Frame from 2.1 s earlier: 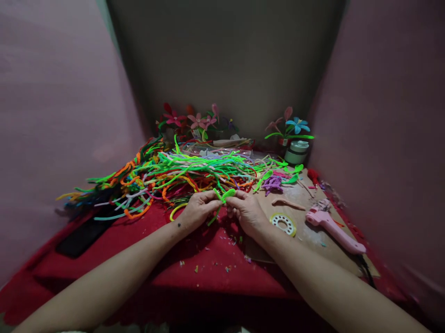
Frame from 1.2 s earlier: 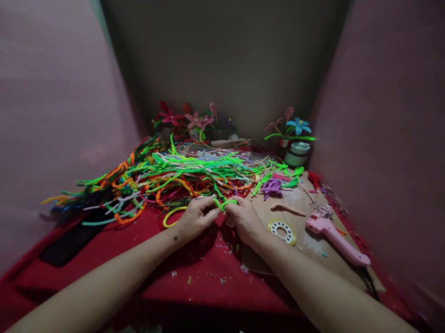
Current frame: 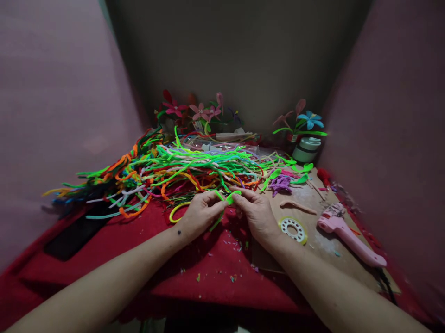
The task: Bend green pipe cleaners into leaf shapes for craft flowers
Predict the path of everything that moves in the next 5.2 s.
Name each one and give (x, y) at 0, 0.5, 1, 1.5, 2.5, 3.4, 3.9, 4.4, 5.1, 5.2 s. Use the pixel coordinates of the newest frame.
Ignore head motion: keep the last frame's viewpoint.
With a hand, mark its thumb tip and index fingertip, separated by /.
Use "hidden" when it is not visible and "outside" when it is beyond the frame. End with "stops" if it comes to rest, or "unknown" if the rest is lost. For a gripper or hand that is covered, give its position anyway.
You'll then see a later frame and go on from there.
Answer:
left hand: (232, 202)/(227, 209) (233, 205)/(229, 207) (233, 205)/(227, 215) (232, 201)/(226, 211) (230, 206)/(228, 203) (227, 209)/(225, 213) (226, 214)/(222, 218) (222, 201)/(222, 211) (228, 208)/(231, 215) (227, 204)/(231, 217)
right hand: (234, 196)/(230, 196) (232, 197)/(233, 207) (234, 196)/(234, 207) (233, 196)/(232, 201) (230, 203)/(234, 211) (230, 205)/(228, 209) (230, 208)/(236, 215) (228, 207)/(230, 212) (233, 205)/(239, 212) (233, 204)/(235, 209)

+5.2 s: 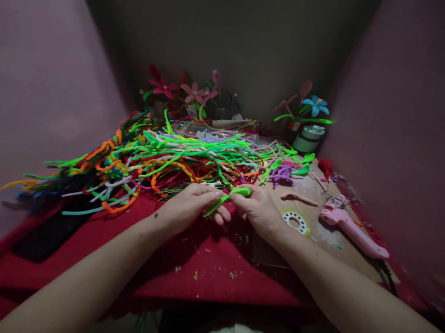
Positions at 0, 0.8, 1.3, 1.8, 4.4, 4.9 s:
short green pipe cleaner leaf: (231, 194) (228, 173) (270, 157) (273, 166) (273, 166) hidden
orange and green pipe cleaner bundle: (106, 150) (106, 150) (106, 150) (106, 150) (198, 162) (233, 186)
left hand: (227, 197)/(231, 211) (232, 178)/(227, 185) (272, 164)/(266, 170) (248, 160)/(242, 169) (192, 174)/(190, 176) (221, 201)/(216, 204)
right hand: (234, 197)/(235, 203) (238, 188)/(236, 191) (210, 241)/(209, 240) (212, 243)/(211, 246) (207, 185)/(209, 177) (245, 167)/(247, 178)

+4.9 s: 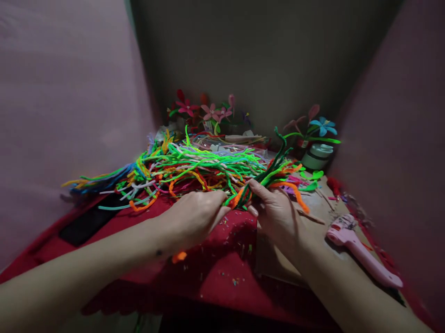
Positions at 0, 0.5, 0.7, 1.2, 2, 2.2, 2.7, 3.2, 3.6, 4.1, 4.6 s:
orange and green pipe cleaner bundle: (240, 196) (232, 220) (230, 223) (228, 194) (233, 204) (230, 206) (249, 206) (239, 206) (242, 213) (229, 198) (222, 193)
left hand: (229, 208)/(224, 211) (228, 227)/(219, 252) (216, 247)/(194, 250) unknown
right hand: (251, 180)/(253, 190) (256, 184)/(253, 189) (253, 186)/(255, 189) (250, 179)/(252, 180) (253, 170)/(252, 174) (252, 177)/(251, 178) (265, 171)/(265, 174) (256, 167)/(256, 161) (254, 177)/(255, 165) (242, 184)/(242, 171) (240, 178)/(236, 164)

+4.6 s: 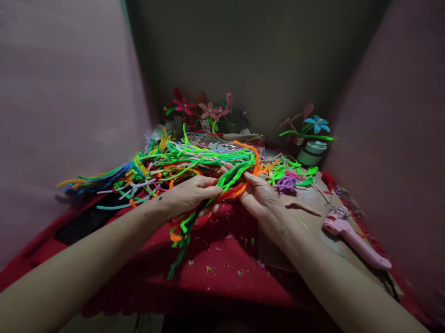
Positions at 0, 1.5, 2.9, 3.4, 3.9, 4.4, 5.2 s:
orange and green pipe cleaner bundle: (226, 186) (210, 181) (191, 161) (134, 133) (135, 165) stops
long green pipe cleaner: hidden (224, 181) (240, 216) (228, 224) (215, 207) (210, 164) (232, 192)
kinked green pipe cleaner: hidden (225, 184) (218, 209) (221, 228) (232, 208) (230, 202) hidden
left hand: (224, 192)/(222, 203) (212, 182)/(220, 191) (197, 172)/(195, 172) (136, 143)/(128, 145) (236, 196)/(234, 198) (214, 174)/(211, 185) (226, 200)/(224, 206)
right hand: (240, 173)/(237, 160) (226, 179)/(228, 182) (241, 198)/(241, 188) (229, 191)/(230, 184) (230, 187)/(235, 186) (232, 185)/(236, 188) (254, 165)/(251, 171)

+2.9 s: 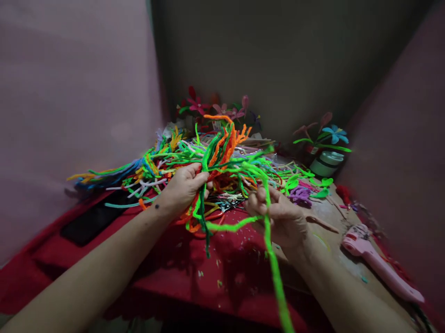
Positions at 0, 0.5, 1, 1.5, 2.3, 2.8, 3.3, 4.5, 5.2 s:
orange and green pipe cleaner bundle: (211, 165) (151, 130) (147, 163) stops
long green pipe cleaner: (268, 231) (250, 237) (233, 216) (229, 169) (249, 200) (254, 206) (266, 261) (276, 264) (268, 260)
kinked green pipe cleaner: (245, 222) (243, 241) (249, 219) (245, 210) hidden hidden (242, 205) stops
left hand: (214, 175)/(212, 176) (152, 141)/(143, 142) (256, 206)/(252, 207) (233, 179)/(229, 191) (242, 208)/(239, 214) (253, 214)/(252, 225) (258, 189)/(255, 193) (206, 214)/(204, 216) unknown
right hand: (269, 211)/(268, 199) (252, 200)/(252, 193) (250, 195)/(253, 194) (249, 192)/(253, 196) (275, 173)/(273, 180) (283, 172)/(282, 171) (254, 201)/(245, 208) (260, 199)/(259, 202) (250, 201)/(251, 199)

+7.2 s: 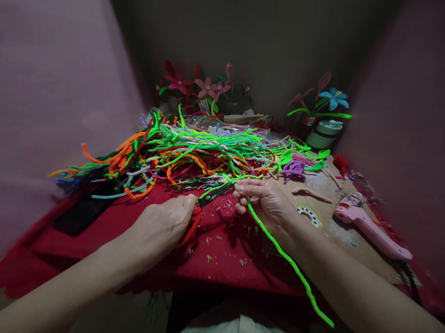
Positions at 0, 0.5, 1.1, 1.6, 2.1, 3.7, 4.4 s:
long green pipe cleaner: (280, 250) (281, 252) (289, 252) (279, 251) (239, 249) (252, 247) (256, 245)
scissors with yellow and red handles: (199, 203) (199, 203) (199, 204) (207, 211) (207, 211) (203, 200) (180, 198)
left hand: (182, 212)/(186, 216) (182, 212)/(186, 217) (187, 216)/(186, 218) (212, 197)/(215, 194) (221, 179)/(224, 180) (189, 207)/(193, 206) (175, 209)/(183, 194)
right hand: (236, 189)/(237, 185) (233, 193)/(235, 188) (238, 192)/(239, 188) (233, 186)/(234, 187) (224, 196)/(232, 200) (234, 186)/(228, 189) (239, 182)/(232, 185)

